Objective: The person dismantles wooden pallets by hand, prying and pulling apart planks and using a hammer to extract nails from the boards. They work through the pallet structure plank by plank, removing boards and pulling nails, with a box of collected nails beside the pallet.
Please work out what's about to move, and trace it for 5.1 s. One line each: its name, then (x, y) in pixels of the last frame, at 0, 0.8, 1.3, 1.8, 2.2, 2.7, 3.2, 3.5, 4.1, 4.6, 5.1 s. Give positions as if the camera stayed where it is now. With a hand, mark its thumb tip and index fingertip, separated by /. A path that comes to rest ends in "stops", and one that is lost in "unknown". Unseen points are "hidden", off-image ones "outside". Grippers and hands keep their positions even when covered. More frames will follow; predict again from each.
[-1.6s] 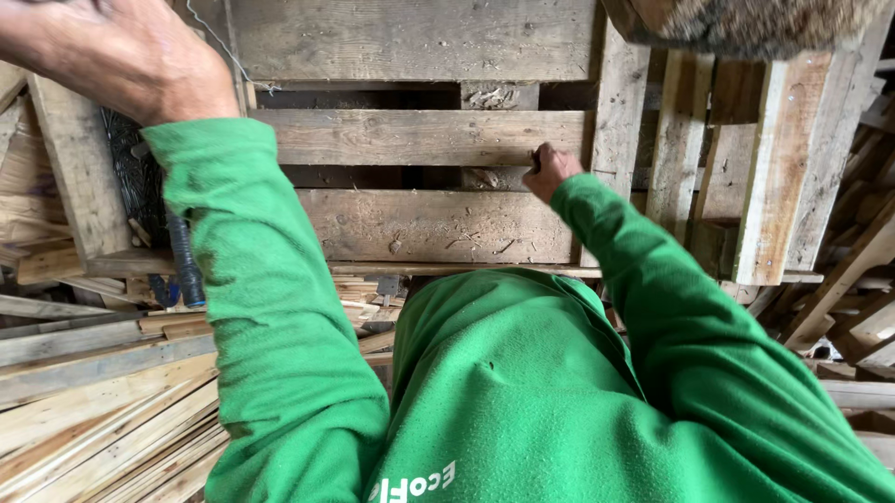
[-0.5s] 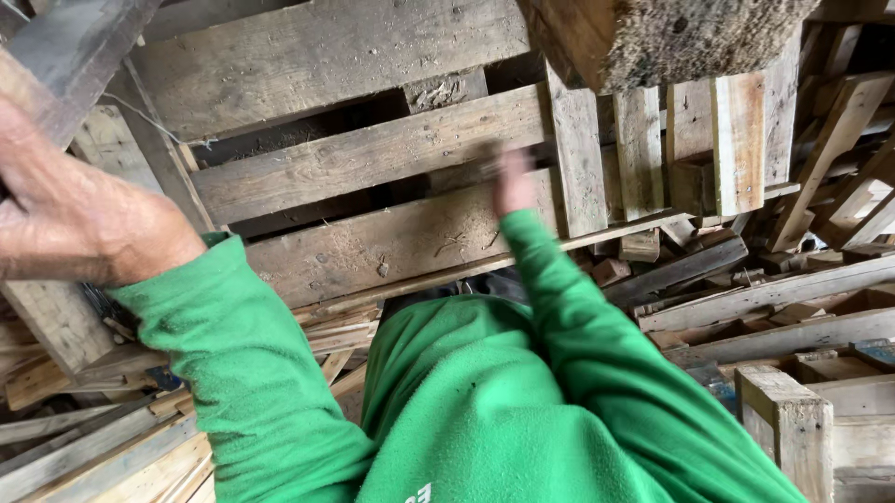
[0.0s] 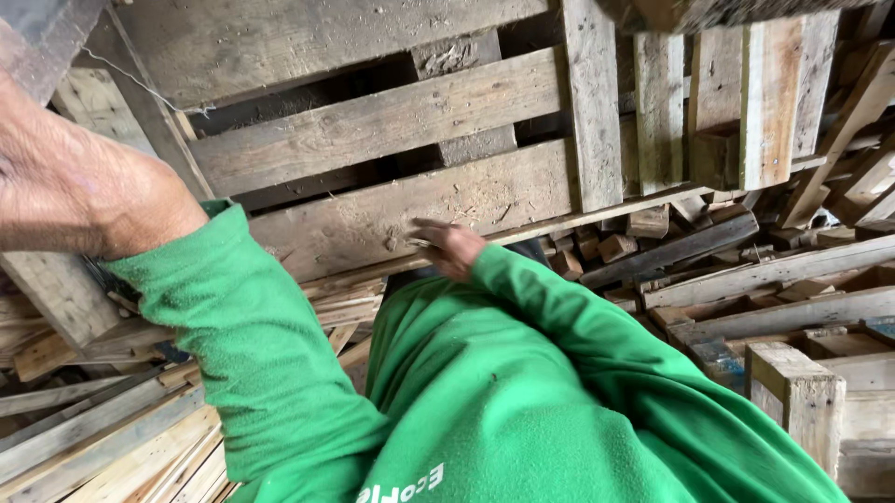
slatted wooden pallet section: (448, 13) (25, 53) outside outside outside (465, 1) (454, 10) (414, 21) (410, 32) outside outside
orange and white wooden stringer: (771, 98) (771, 98) (771, 98) (771, 98) (771, 98) (771, 98) (771, 98) (771, 98) (771, 98) outside outside
right hand: (421, 246)/(408, 225) (418, 243)/(417, 237) (598, 247)/(594, 240) (758, 176)/(741, 181) outside/(886, 18) outside outside outside outside outside outside

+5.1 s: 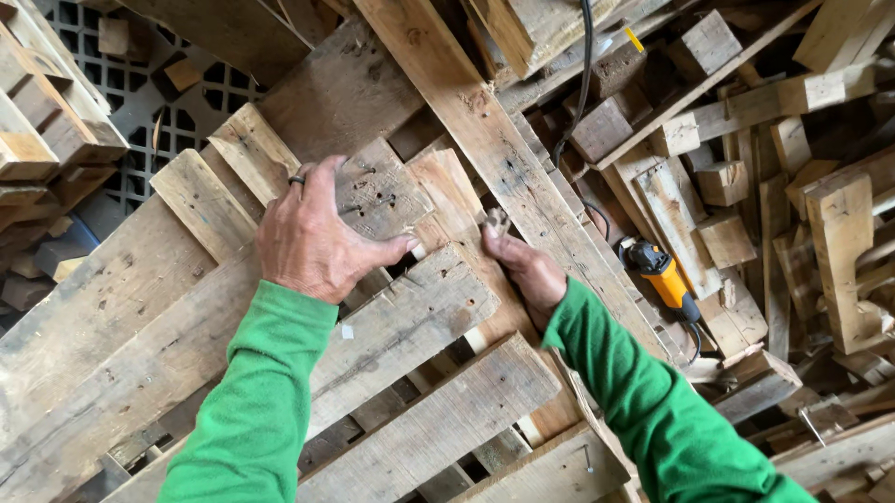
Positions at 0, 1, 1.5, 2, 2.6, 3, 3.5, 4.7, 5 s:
slatted wooden pallet section: (336, 384) (348, 393) (349, 394) (354, 398) (356, 390) (308, 394) stops
orange and white wooden stringer: (506, 321) (497, 347) (500, 346) (504, 351) (503, 349) (551, 364) stops
left hand: (406, 245)/(334, 157) (419, 258)/(357, 167) (420, 263)/(360, 165) (421, 269)/(363, 171) (426, 268)/(364, 169) (448, 250)/(358, 126) (387, 289)/(358, 256) outside outside
right hand: (493, 236)/(466, 238) (465, 229)/(440, 242) (467, 231)/(448, 242) (472, 232)/(458, 249) (479, 226)/(463, 241) (491, 191)/(485, 199) (701, 298)/(651, 301) outside outside

